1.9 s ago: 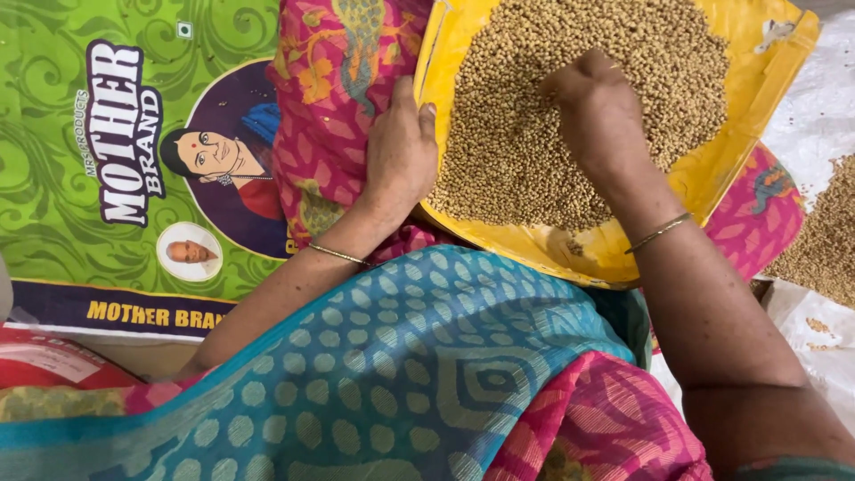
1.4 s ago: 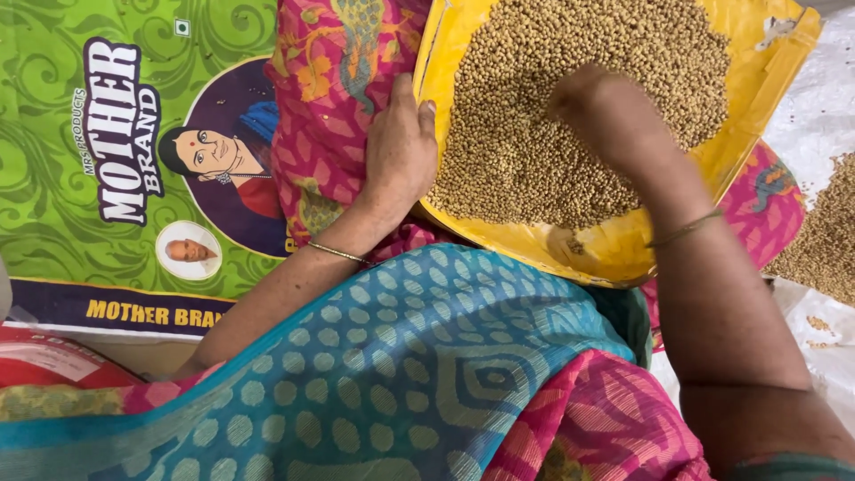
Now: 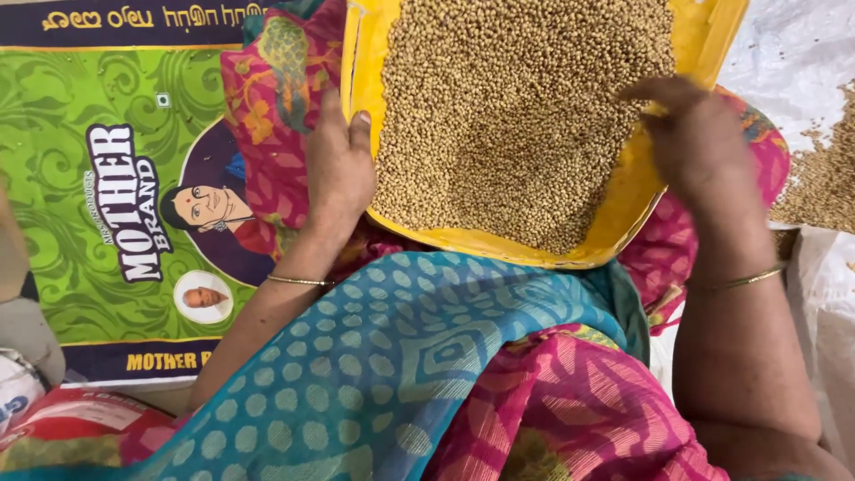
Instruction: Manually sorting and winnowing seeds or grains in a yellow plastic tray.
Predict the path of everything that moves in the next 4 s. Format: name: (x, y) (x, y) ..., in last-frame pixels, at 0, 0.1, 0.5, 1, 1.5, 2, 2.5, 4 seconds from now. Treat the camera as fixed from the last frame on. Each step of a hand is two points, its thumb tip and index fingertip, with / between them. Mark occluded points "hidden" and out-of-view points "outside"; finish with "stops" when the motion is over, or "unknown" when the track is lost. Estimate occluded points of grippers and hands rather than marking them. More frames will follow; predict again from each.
yellow winnowing tray: (528, 94) (528, 92) (524, 88) (520, 89) (522, 87) (518, 83) (518, 87) (528, 74)
right hand: (643, 117)/(623, 92) (672, 84)/(668, 53) (552, 20)/outside (396, 154)/(392, 80) (571, 176)/(531, 163) (513, 37)/(505, 32) (555, 37)/(558, 28) (649, 53)/(672, 42)

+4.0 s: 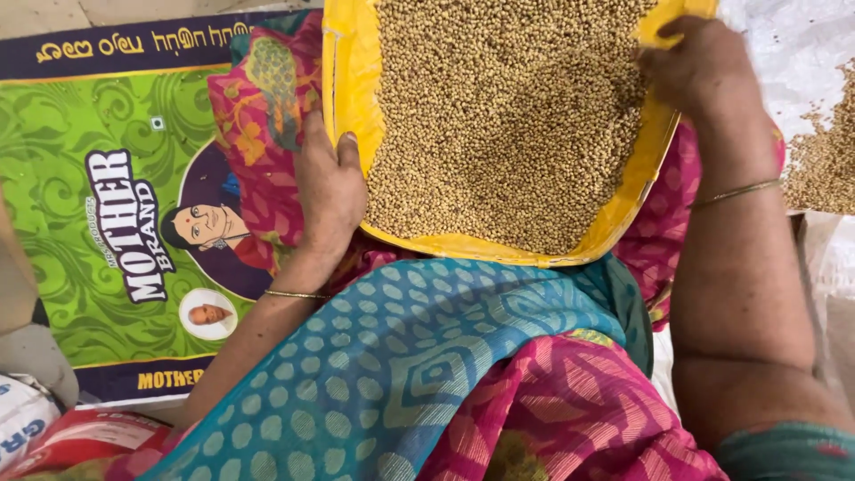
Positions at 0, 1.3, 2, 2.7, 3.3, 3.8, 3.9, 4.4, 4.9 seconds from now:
yellow winnowing tray: (514, 83) (498, 88) (500, 90) (505, 93) (508, 97) (529, 99) (521, 102) (520, 99) (522, 107)
left hand: (349, 135)/(334, 106) (334, 125)/(324, 109) (336, 122)/(328, 108) (343, 132)/(327, 111) (343, 128)/(329, 110) (352, 148)/(336, 127) (351, 150)/(335, 130) (353, 148)/(333, 127) (356, 148)/(346, 131)
right hand: (641, 47)/(666, 32) (557, 70)/(563, 70) (530, 208)/(534, 196) (483, 193)/(533, 139) (456, 287)/(442, 237) (394, 184)/(400, 131) (418, 120)/(438, 67) (605, 169)/(600, 137) (565, 288)/(555, 264)

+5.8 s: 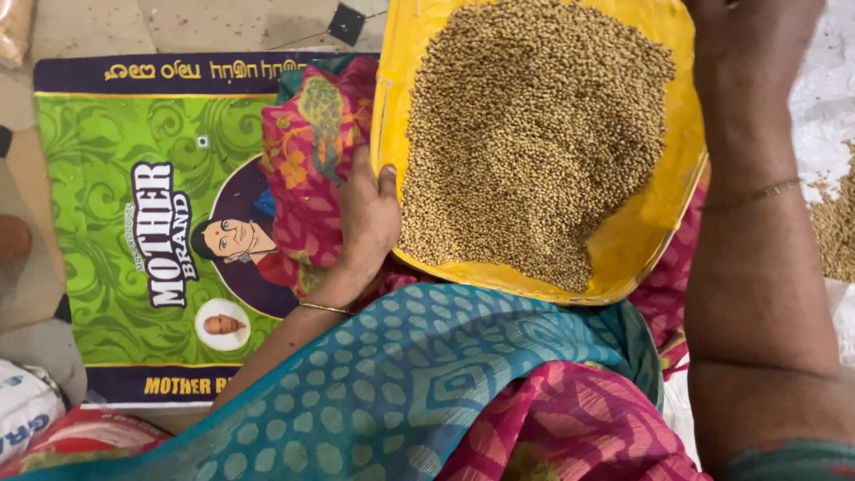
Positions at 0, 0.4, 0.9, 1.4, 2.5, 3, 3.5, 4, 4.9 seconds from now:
yellow winnowing tray: (537, 134) (548, 135) (547, 135) outside outside outside outside outside (817, 173)
left hand: (390, 165)/(381, 149) (389, 163)/(378, 144) (391, 161)/(382, 140) outside (828, 236)/(841, 188) (824, 125)/(804, 106) (799, 107)/(771, 77) (791, 130)/(745, 79) (712, 161)/(700, 108)

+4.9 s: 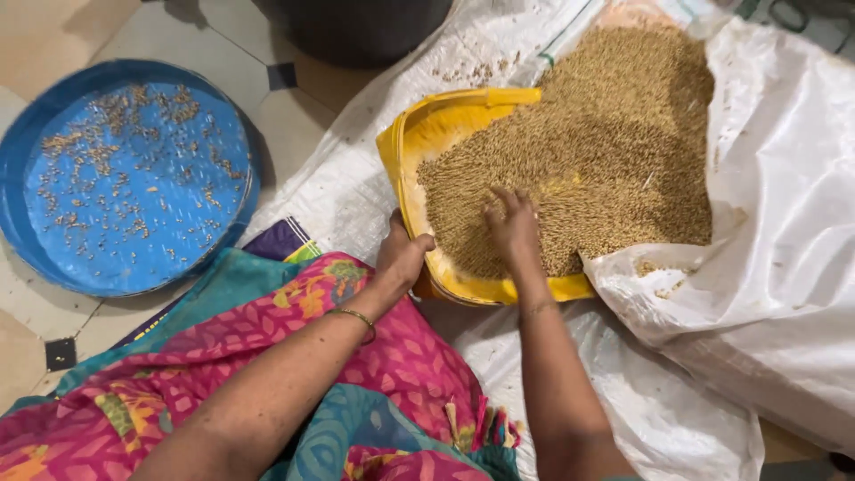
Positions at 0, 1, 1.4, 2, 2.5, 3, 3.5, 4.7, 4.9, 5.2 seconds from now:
yellow winnowing tray: (501, 194) (604, 124) (360, 251) (270, 315) (21, 374) (187, 274) (309, 326) (245, 226) (314, 298) (137, 248)
left hand: (428, 238)/(401, 203) (463, 270)/(439, 224) (46, 446)/(133, 350) (155, 459)/(172, 430) outside (52, 447)/(51, 434) (195, 420)/(189, 414) (136, 392)/(128, 380) (181, 394)/(181, 388) outside
right hand: (488, 203)/(502, 184) (666, 256)/(686, 220) (571, 244)/(553, 219) (393, 278)/(372, 250) (313, 202)/(292, 166) (361, 207)/(350, 191) (423, 243)/(403, 238) (438, 187)/(420, 196) (436, 214)/(425, 221) (451, 203)/(404, 208)

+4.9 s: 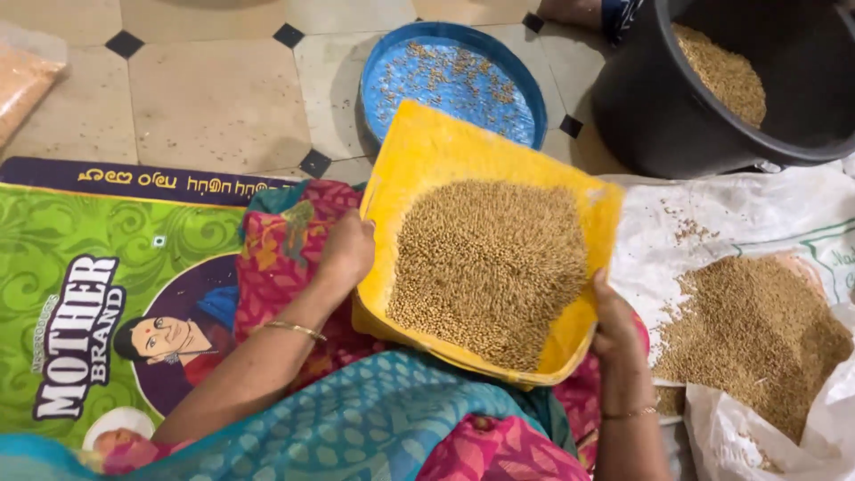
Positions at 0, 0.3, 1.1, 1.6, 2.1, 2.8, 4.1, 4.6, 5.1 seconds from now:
yellow winnowing tray: (488, 247) (593, 123) (500, 208) (518, 220) (600, 143) (549, 164) (517, 187) (521, 217) (598, 142)
left hand: (369, 220)/(362, 218) (375, 161)/(364, 144) (374, 198)/(366, 187) (374, 217)/(370, 210) (397, 139)/(384, 107) (376, 177)/(365, 164) (380, 206)/(368, 190) (368, 218)/(364, 212) (382, 124)/(373, 98)
right hand: (601, 270)/(576, 272) (703, 249)/(661, 233) (598, 256)/(579, 250) (626, 272)/(604, 269) (691, 252)/(651, 225) (650, 256)/(619, 246) (616, 263)/(587, 258) (615, 277)/(594, 271) (734, 232)/(708, 211)

